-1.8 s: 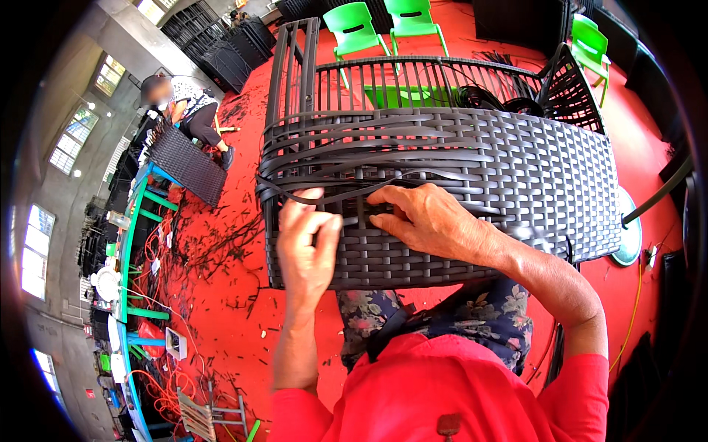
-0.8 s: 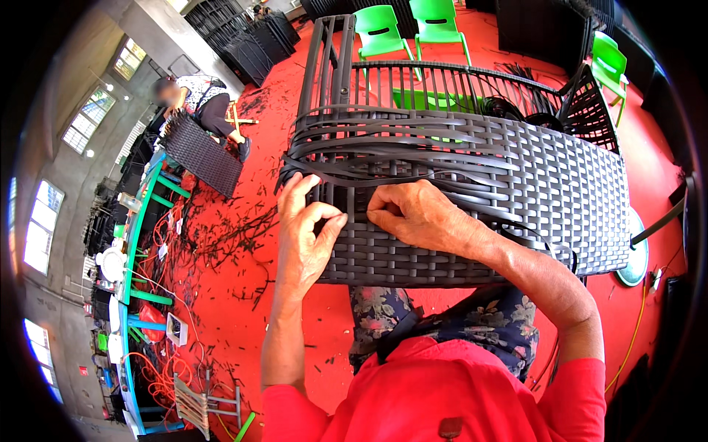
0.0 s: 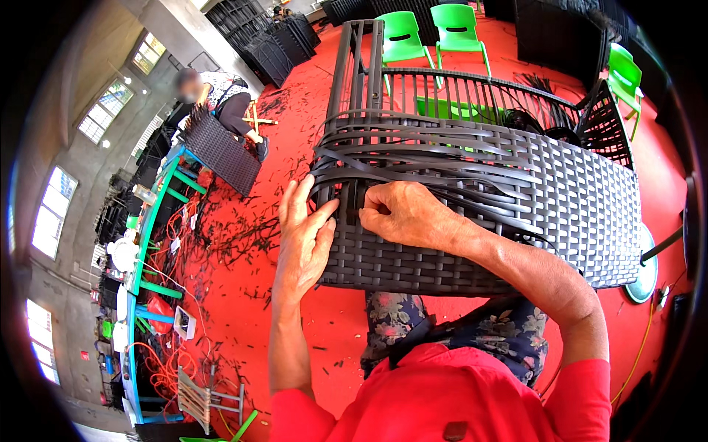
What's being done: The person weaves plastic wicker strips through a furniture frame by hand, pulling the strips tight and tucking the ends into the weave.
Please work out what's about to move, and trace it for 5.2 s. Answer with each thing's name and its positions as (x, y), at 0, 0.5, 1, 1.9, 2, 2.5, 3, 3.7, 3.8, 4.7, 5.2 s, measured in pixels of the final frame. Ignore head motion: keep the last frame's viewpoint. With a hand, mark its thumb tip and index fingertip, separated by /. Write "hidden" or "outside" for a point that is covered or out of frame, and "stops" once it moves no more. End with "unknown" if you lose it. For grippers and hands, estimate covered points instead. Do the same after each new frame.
black plastic wicker strip: (350, 214) (354, 209) (341, 212) (345, 225) (339, 225) (316, 202) (348, 207) (336, 204) (341, 209) (330, 214) (336, 206)
left hand: (332, 223)/(334, 207) (340, 213)/(341, 201) (320, 210)/(318, 213) (312, 222)/(326, 228) (311, 221)/(324, 227) (300, 210)/(316, 210) (343, 215)/(346, 210) (337, 214)/(342, 201) (345, 219)/(348, 205) (327, 220)/(345, 215) (340, 207)/(357, 211)
right hand: (363, 217)/(376, 221) (370, 215)/(382, 220) (361, 209)/(362, 191) (364, 205)/(357, 203) (352, 206)/(349, 207) (330, 211)/(321, 199) (350, 202)/(345, 197) (337, 205)/(337, 198) (340, 209)/(338, 200) (328, 211)/(320, 208) (322, 202)/(329, 198)

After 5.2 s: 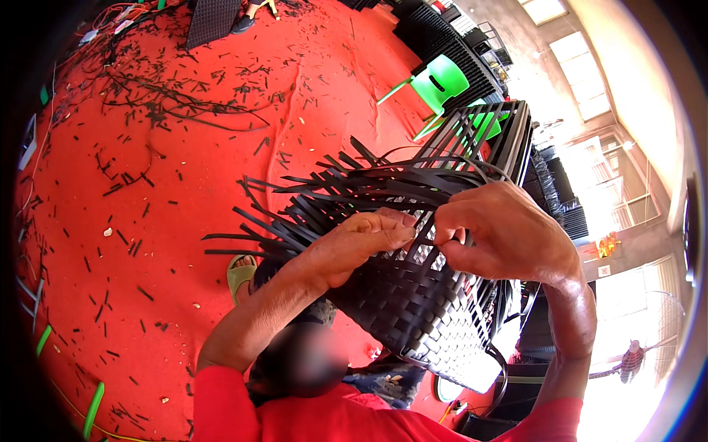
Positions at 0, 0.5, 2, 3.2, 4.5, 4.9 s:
black plastic wicker strip: (425, 239) (434, 243) (384, 230) (394, 240) (361, 244) (355, 273)
left hand: (409, 232)/(411, 248) (403, 260)/(428, 242) (361, 217)/(370, 225) (382, 250)/(395, 238) (328, 236)/(331, 229) (307, 209)/(305, 214)
right hand: (454, 243)/(454, 242) (459, 245)/(460, 241) (403, 248)/(395, 222) (415, 239)/(410, 235) (452, 352)/(455, 331) (439, 414)/(443, 410)

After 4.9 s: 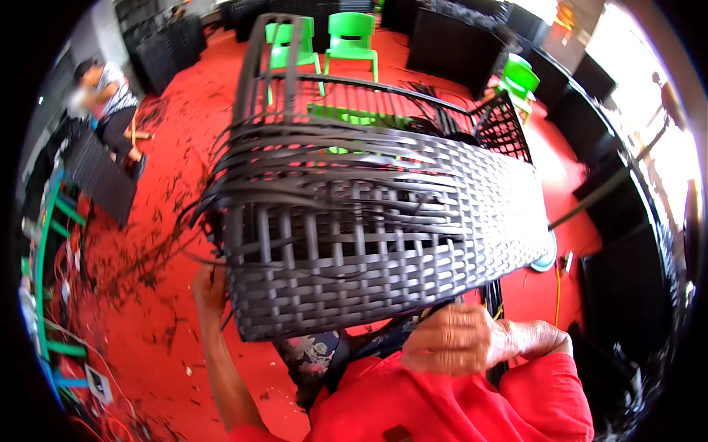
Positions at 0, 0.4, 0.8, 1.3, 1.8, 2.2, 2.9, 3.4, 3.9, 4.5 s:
left hand: (219, 263)/(226, 264) (209, 256)/(214, 256) (174, 261)/(180, 260) (385, 258)/(394, 246) (385, 258)/(394, 242) (394, 253)/(393, 247) (338, 262)/(352, 244) (339, 253)/(344, 248) (336, 254)/(337, 247) (317, 296)/(298, 266)
right hand: (428, 355)/(412, 355) (454, 280)/(455, 265) (454, 276)/(457, 257) (452, 275)/(453, 256) (429, 254)/(437, 252) (422, 250)/(426, 246) (422, 268)/(418, 254) (383, 255)/(390, 253) (380, 252)/(381, 246) (399, 308)/(397, 261)

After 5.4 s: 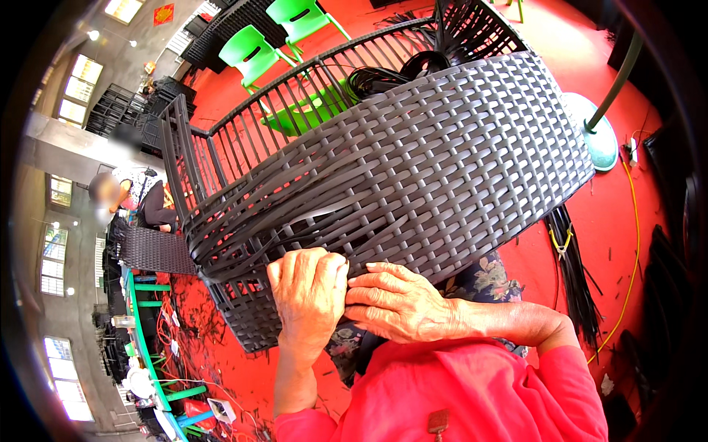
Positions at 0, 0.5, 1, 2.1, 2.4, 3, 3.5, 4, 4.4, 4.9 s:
black plastic wicker strip: (360, 252) (261, 321) (261, 319) (419, 269) (423, 350) (410, 327) (364, 234) (335, 261) (452, 288) (304, 275)
left hand: (342, 263)/(339, 257) (174, 339)/(165, 329) (282, 349)/(278, 337) (393, 276)/(391, 262) (366, 253)/(362, 233) (363, 243)/(361, 225) (348, 243)/(341, 244) (324, 262)/(319, 264) (327, 255)/(322, 239) (294, 284)/(291, 281)
right hand: (362, 328)/(350, 310) (323, 304)/(292, 289) (308, 336)/(292, 301) (494, 160)/(474, 148) (411, 224)/(408, 216) (391, 219)/(391, 217) (401, 329)/(406, 303) (350, 254)/(354, 242) (358, 240)/(371, 234) (327, 272)/(322, 259)

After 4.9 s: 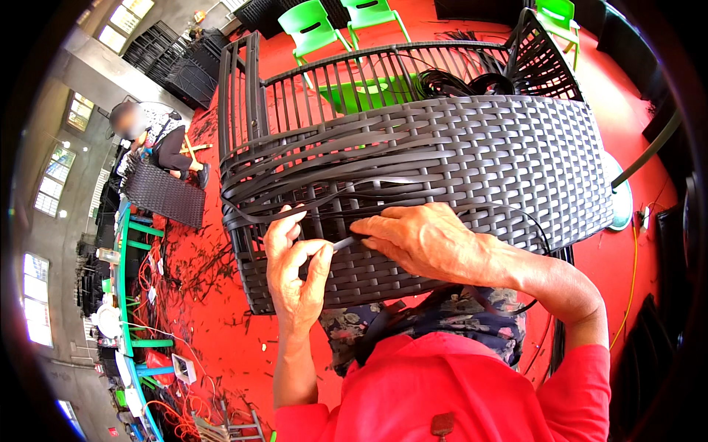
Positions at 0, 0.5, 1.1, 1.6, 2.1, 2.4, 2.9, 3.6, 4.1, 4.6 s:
black plastic wicker strip: (345, 243) (481, 310) (307, 256) (310, 239) (272, 254) (276, 245) (245, 248) (247, 245) stops
left hand: (332, 250)/(328, 247) (329, 237)/(333, 221) (294, 264)/(291, 255) (297, 242)/(289, 238) (258, 259)/(257, 251) (262, 241)/(263, 225) (226, 250)/(233, 253) (236, 253)/(229, 238) (245, 253)/(228, 236) (233, 248)/(233, 235)
right hand: (372, 245)/(368, 231) (364, 232)/(377, 230) (325, 252)/(333, 246) (326, 237)/(331, 228) (287, 257)/(301, 254) (289, 235)/(303, 233) (262, 246)/(261, 232) (255, 246)/(277, 246) (254, 242)/(275, 245) (255, 240)/(263, 233)

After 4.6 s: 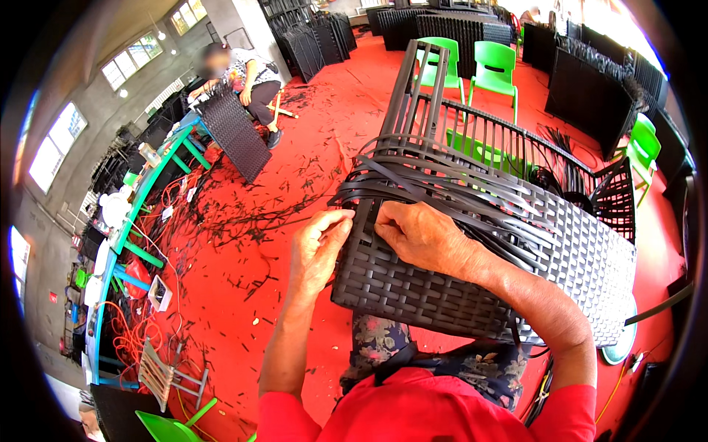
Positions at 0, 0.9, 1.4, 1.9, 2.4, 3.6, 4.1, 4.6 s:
black plastic wicker strip: (364, 224) (375, 224) (366, 231) (363, 221) (381, 224) (382, 234) (347, 241) (374, 227)
left hand: (349, 224)/(349, 212) (366, 224)/(367, 229) (338, 223)/(342, 233) (354, 224)/(373, 221) (378, 231)/(406, 223) (368, 233)/(371, 242) (342, 221)/(361, 228) (373, 226)/(389, 230)
right hand: (379, 229)/(388, 227) (404, 234)/(401, 212) (389, 206)/(379, 195) (371, 216)/(353, 208) (379, 214)/(368, 212) (367, 221)/(354, 211) (358, 220)/(335, 208) (372, 213)/(371, 210)

